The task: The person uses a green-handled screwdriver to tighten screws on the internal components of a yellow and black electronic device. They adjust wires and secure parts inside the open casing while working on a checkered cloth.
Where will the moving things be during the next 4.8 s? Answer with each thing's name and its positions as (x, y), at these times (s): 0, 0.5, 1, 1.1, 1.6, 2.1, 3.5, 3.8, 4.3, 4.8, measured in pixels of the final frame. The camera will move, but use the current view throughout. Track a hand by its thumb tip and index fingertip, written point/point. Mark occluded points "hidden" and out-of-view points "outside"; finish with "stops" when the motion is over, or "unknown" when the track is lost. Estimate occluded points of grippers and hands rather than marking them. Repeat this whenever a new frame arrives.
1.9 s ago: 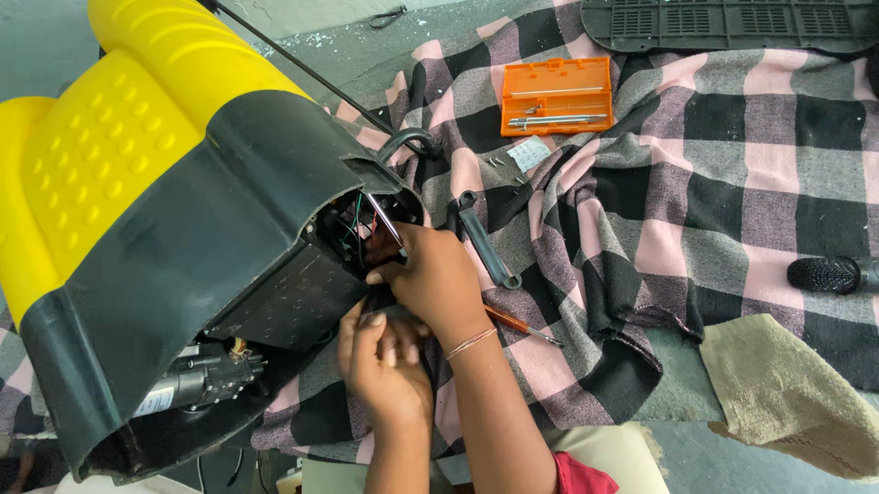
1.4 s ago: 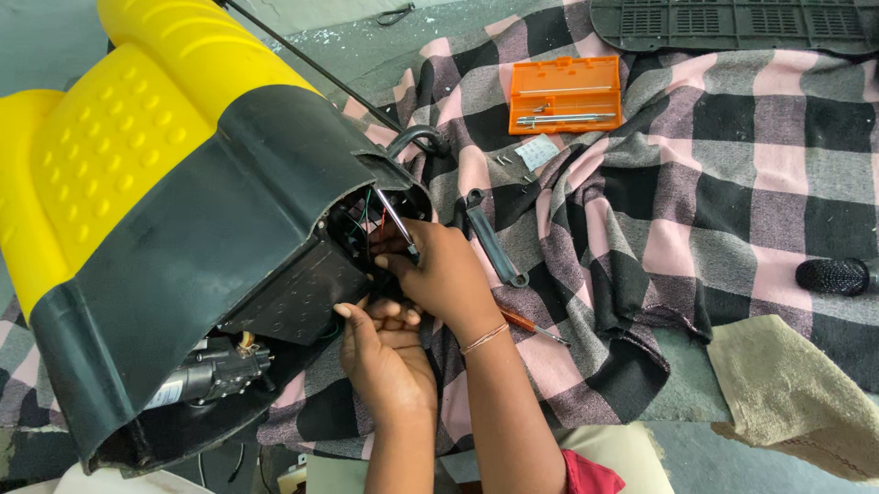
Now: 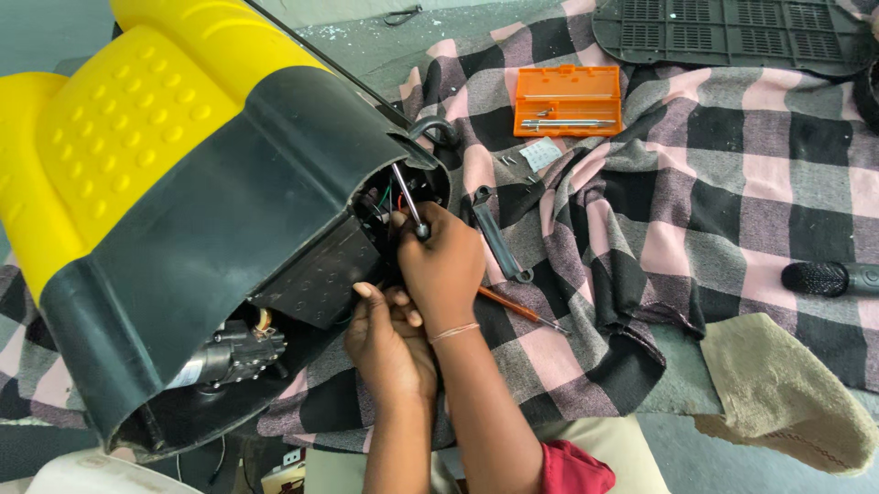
green-handled screwdriver: (420, 226) (473, 261) (452, 257) (457, 242) (451, 246) (453, 251) (527, 230) (533, 232) (540, 219) (540, 219)
black plastic bracket: (497, 239) (488, 226) (497, 222) (502, 217) (504, 217) (495, 217) (502, 232) (496, 227) (487, 219) (487, 219)
left hand: (359, 286)/(392, 298) (358, 283)/(391, 294) (359, 283)/(391, 291) (360, 283)/(392, 290) (362, 282)/(390, 273) (362, 283)/(390, 279) (396, 275)/(397, 272) (395, 280)/(396, 271) (361, 309)/(352, 288) (327, 312)/(352, 283)
right hand: (403, 221)/(410, 219) (448, 273)/(454, 258) (453, 265)/(446, 248) (459, 245)/(453, 225) (458, 250)/(448, 229) (456, 252)/(448, 233) (519, 238)/(516, 210) (493, 233)/(492, 214) (431, 272)/(424, 259) (431, 255)/(419, 229)

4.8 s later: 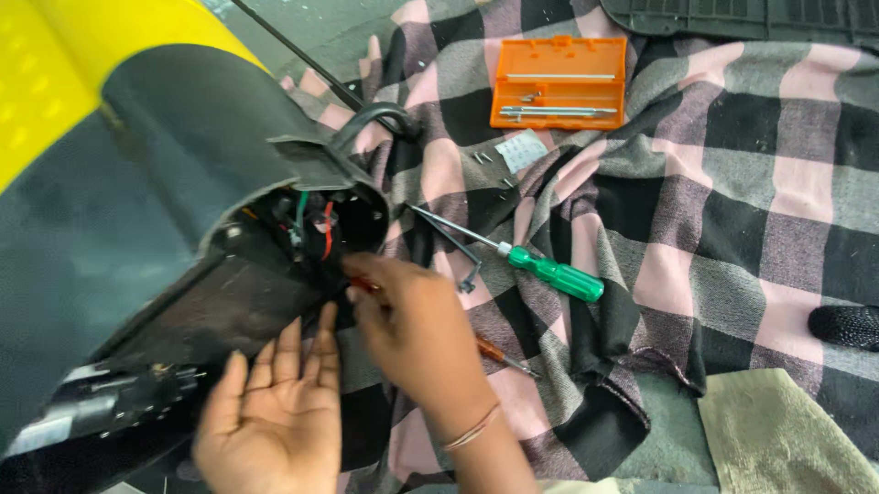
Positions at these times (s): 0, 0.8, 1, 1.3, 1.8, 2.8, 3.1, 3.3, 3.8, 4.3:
green-handled screwdriver: (511, 252) (511, 252) (511, 252) (511, 252) (511, 252) (361, 363) (359, 358) (359, 363) (351, 363) (349, 358)
left hand: (233, 360)/(282, 313) (209, 351)/(254, 317) (225, 357)/(253, 310) (236, 357)/(253, 322) (291, 328)/(286, 288) (273, 300)/(333, 272) (273, 295)/(329, 277) (266, 297)/(324, 289) (266, 293)/(318, 300) (265, 285)/(318, 291)
right hand: (362, 296)/(349, 262) (365, 290)/(352, 246) (363, 291)/(349, 259) (360, 289)/(349, 262) (526, 256)/(552, 209) (370, 421)/(386, 378) (371, 415)/(386, 372) (370, 423)/(381, 377) (363, 428)/(376, 378) (360, 421)/(375, 376)

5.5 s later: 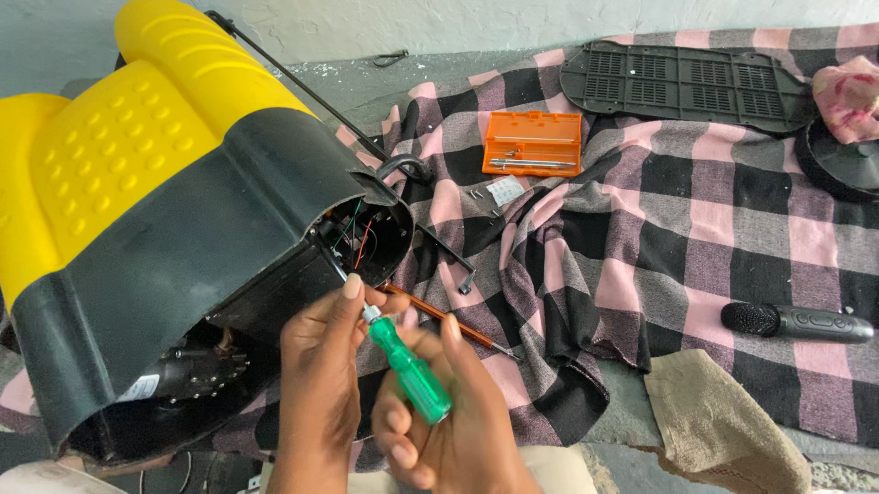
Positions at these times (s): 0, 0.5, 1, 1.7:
green-handled screwdriver: (378, 324) (367, 339) (378, 320) (370, 334)
left hand: (354, 284)/(383, 300) (358, 304)/(394, 316) (356, 311)/(390, 313) (346, 317)/(384, 315)
right hand: (453, 321)/(382, 340) (369, 379)/(375, 342) (401, 371)/(407, 332) (379, 399)/(395, 328)

